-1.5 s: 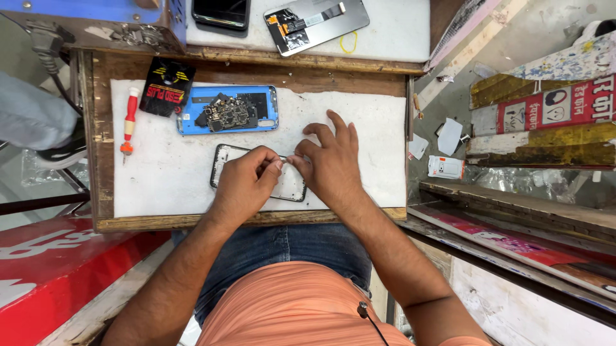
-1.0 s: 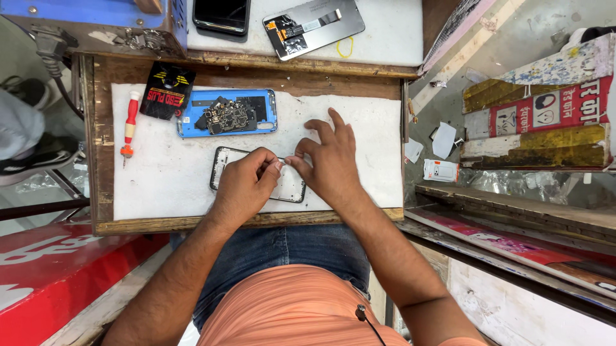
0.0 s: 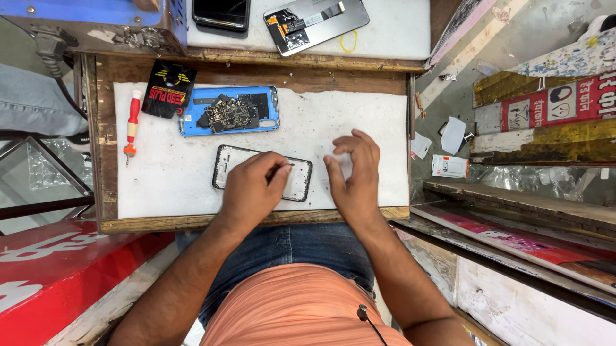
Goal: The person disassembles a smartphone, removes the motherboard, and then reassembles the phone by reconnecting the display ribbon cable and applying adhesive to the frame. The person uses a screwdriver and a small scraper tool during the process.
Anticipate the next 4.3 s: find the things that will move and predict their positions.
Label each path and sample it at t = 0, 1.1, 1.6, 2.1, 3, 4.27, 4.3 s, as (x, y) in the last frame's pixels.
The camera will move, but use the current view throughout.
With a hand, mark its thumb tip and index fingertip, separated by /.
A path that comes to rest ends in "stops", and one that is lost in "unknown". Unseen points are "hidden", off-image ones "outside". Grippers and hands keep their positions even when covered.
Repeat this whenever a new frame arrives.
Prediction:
black-rimmed phone frame: (262, 173) (259, 174) (260, 172) (264, 174) (283, 158) (269, 160) (269, 160)
left hand: (288, 168)/(286, 164) (278, 158)/(268, 160) (224, 158)/(220, 154) (221, 170)/(218, 165) (281, 138)/(279, 129) (298, 143)/(296, 141) (293, 139)/(292, 137)
right hand: (328, 159)/(336, 154) (296, 205)/(299, 199) (309, 169)/(313, 155) (288, 182)/(293, 148) (301, 151)/(302, 131) (288, 165)/(288, 140) (287, 165)/(288, 139)

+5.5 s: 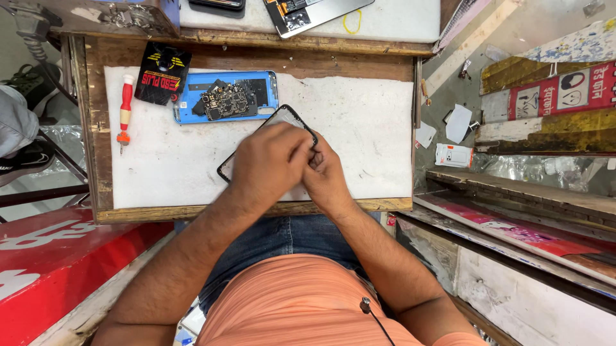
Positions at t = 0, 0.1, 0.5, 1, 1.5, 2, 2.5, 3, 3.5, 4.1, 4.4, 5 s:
black-rimmed phone frame: (267, 149) (270, 150) (271, 148) (266, 154) (273, 154) (284, 150) (283, 153) (272, 157) (274, 156) (279, 155) stops
left hand: (305, 139)/(302, 137) (289, 123)/(286, 122) (284, 111)/(281, 111) (314, 148)/(311, 148) (261, 146)/(256, 141) (281, 153)/(273, 149) (281, 140)/(279, 134) (318, 144)/(313, 138) (317, 139)/(306, 142) (233, 133)/(226, 142) (291, 132)/(286, 138) (236, 129)/(230, 139)
right hand: (289, 153)/(287, 130) (289, 155)/(291, 129) (289, 155)/(291, 130) (299, 155)/(301, 128) (294, 155)/(295, 132) (350, 134)/(337, 133) (311, 151)/(303, 139) (309, 156)/(302, 136) (310, 158)/(303, 141) stops

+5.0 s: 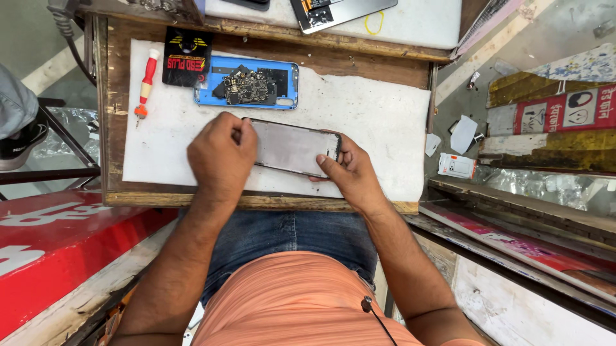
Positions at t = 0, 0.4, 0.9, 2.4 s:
black-rimmed phone frame: (291, 149) (289, 147) (289, 162) (282, 162)
left hand: (247, 123)/(241, 132) (330, 139)/(320, 144) (210, 137)/(209, 130) outside

